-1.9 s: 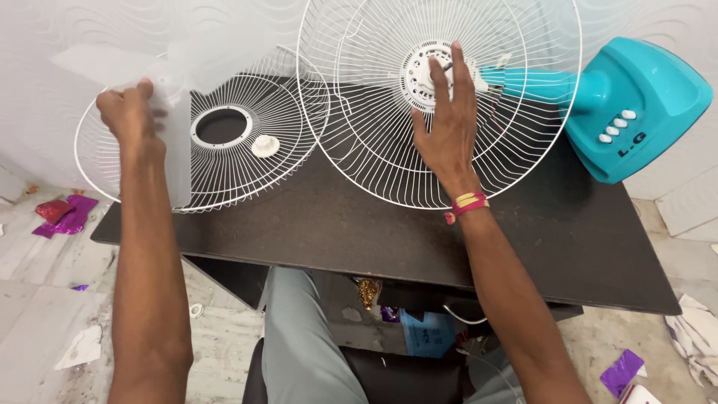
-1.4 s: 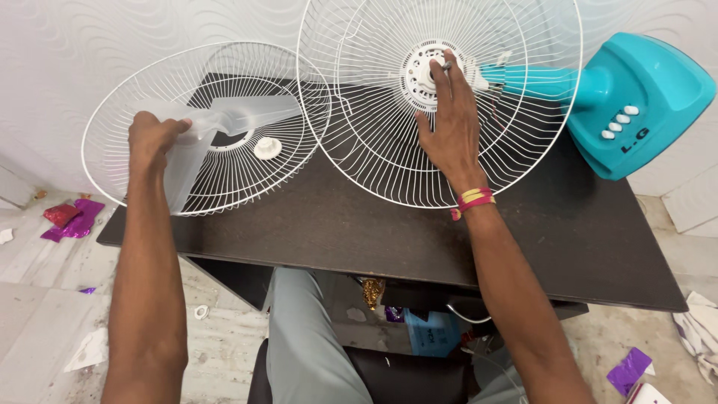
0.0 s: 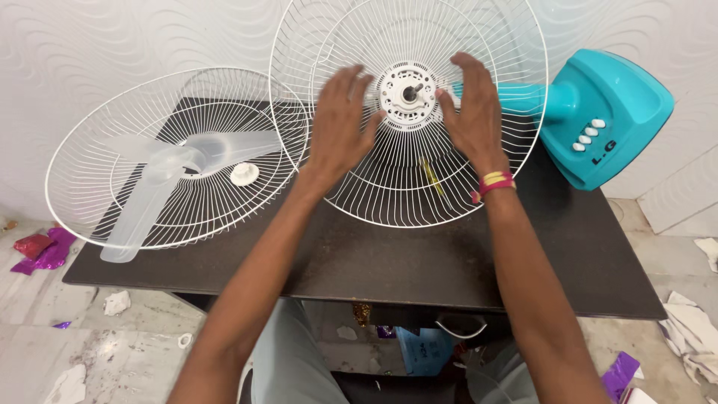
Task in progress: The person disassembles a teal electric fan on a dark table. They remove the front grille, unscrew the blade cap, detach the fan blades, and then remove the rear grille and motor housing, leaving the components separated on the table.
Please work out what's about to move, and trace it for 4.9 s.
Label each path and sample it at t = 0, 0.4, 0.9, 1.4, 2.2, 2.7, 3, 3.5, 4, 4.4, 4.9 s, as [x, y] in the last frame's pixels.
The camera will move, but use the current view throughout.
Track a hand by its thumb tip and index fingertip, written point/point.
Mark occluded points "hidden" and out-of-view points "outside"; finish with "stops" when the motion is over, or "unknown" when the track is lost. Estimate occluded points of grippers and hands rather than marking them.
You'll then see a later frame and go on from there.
left hand: [382, 113]/[366, 78] [389, 139]/[384, 106] [297, 115]/[270, 101] [294, 109]/[278, 107] [296, 119]/[289, 115] [297, 118]/[289, 113] [297, 118]/[292, 116] [290, 113]/[285, 111] stops
right hand: [436, 91]/[455, 59] [436, 103]/[451, 73] [524, 93]/[544, 75] [410, 121]/[435, 92] [390, 109]/[407, 85] [396, 108]/[414, 84] [408, 120]/[405, 89] [401, 120]/[422, 84] [422, 113]/[412, 78] [423, 107]/[420, 74] [388, 107]/[418, 82]

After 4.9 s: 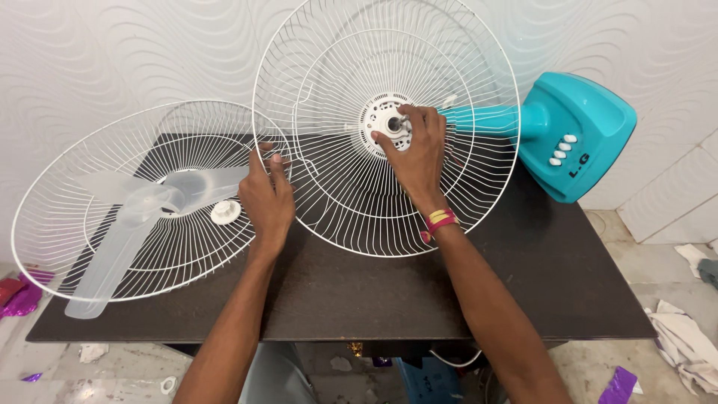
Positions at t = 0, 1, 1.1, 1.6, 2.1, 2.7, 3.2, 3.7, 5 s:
left hand: [275, 152]/[273, 146] [280, 160]/[277, 152] [282, 160]/[279, 153] [286, 162]/[283, 151] [282, 165]/[274, 150] [287, 168]/[277, 149] [293, 171]/[281, 151] [303, 171]/[269, 145] [363, 207]/[358, 192]
right hand: [372, 138]/[400, 113] [380, 137]/[403, 112] [383, 135]/[404, 111] [396, 147]/[402, 113] [395, 149]/[407, 117] [398, 149]/[406, 117] [401, 146]/[403, 115] [418, 139]/[415, 119] [400, 150]/[414, 124]

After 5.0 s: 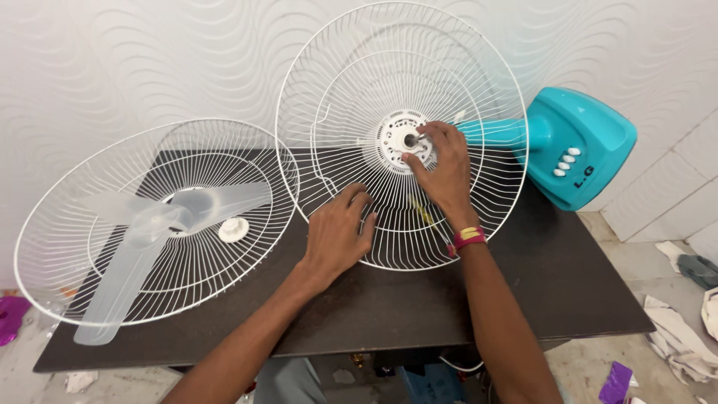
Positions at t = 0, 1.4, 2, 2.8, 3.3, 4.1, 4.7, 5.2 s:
left hand: [374, 215]/[369, 201] [386, 194]/[388, 151] [384, 195]/[386, 148] [389, 197]/[383, 146] [388, 197]/[387, 154] [389, 196]/[385, 149] [388, 198]/[381, 145] [386, 199]/[389, 139]
right hand: [407, 158]/[421, 132] [417, 154]/[424, 139] [391, 163]/[421, 141] [413, 157]/[414, 126] [403, 155]/[418, 129] [419, 150]/[428, 128] [400, 159]/[406, 126] [408, 160]/[424, 124]

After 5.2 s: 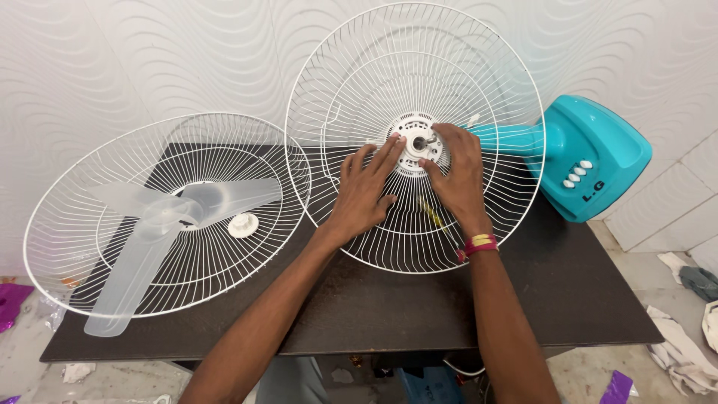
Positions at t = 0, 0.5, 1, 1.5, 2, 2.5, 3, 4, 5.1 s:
left hand: [393, 201]/[399, 141] [394, 203]/[404, 141] [395, 200]/[400, 141] [400, 197]/[398, 146] [405, 215]/[411, 166] [411, 208]/[409, 154] [396, 219]/[422, 161] [418, 202]/[398, 131] [416, 194]/[392, 132]
right hand: [417, 163]/[435, 127] [436, 148]/[432, 133] [409, 159]/[429, 138] [431, 140]/[424, 140] [434, 131]/[426, 134] [434, 129]/[437, 123] [430, 131]/[432, 124] stops

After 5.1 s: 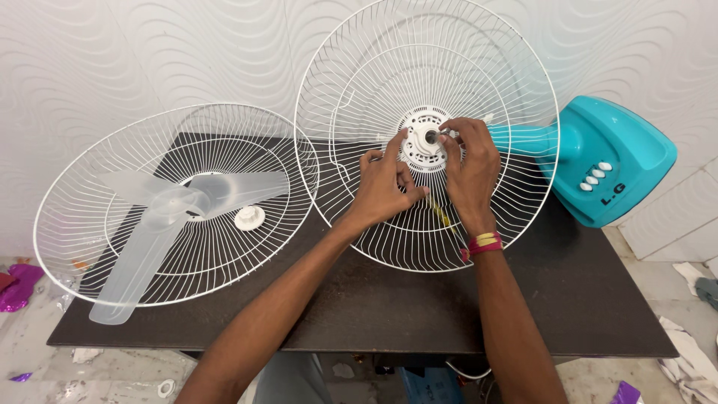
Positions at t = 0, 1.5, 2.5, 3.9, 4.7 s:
left hand: [424, 195]/[403, 131] [418, 179]/[410, 134] [421, 188]/[406, 121] [427, 194]/[417, 126] [424, 194]/[413, 137]

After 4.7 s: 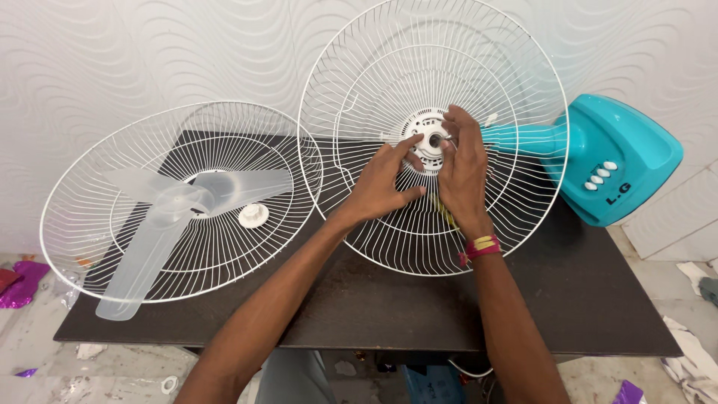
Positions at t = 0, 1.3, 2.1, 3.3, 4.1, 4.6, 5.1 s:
white plastic grille lock nut: [433, 141] [432, 141] [432, 146] [435, 148] [436, 143] [439, 135] [447, 131]
left hand: [427, 193]/[416, 136] [427, 191]/[419, 130] [426, 188]/[423, 126] [429, 187]/[423, 122] [434, 158]/[435, 123] [438, 151]/[439, 116] [438, 133]/[437, 113]
right hand: [445, 134]/[449, 115] [443, 140]/[443, 136] [447, 141]/[447, 138] [448, 139]/[445, 137] [450, 140]/[454, 132] [454, 141]/[454, 134] [454, 136]/[464, 130]

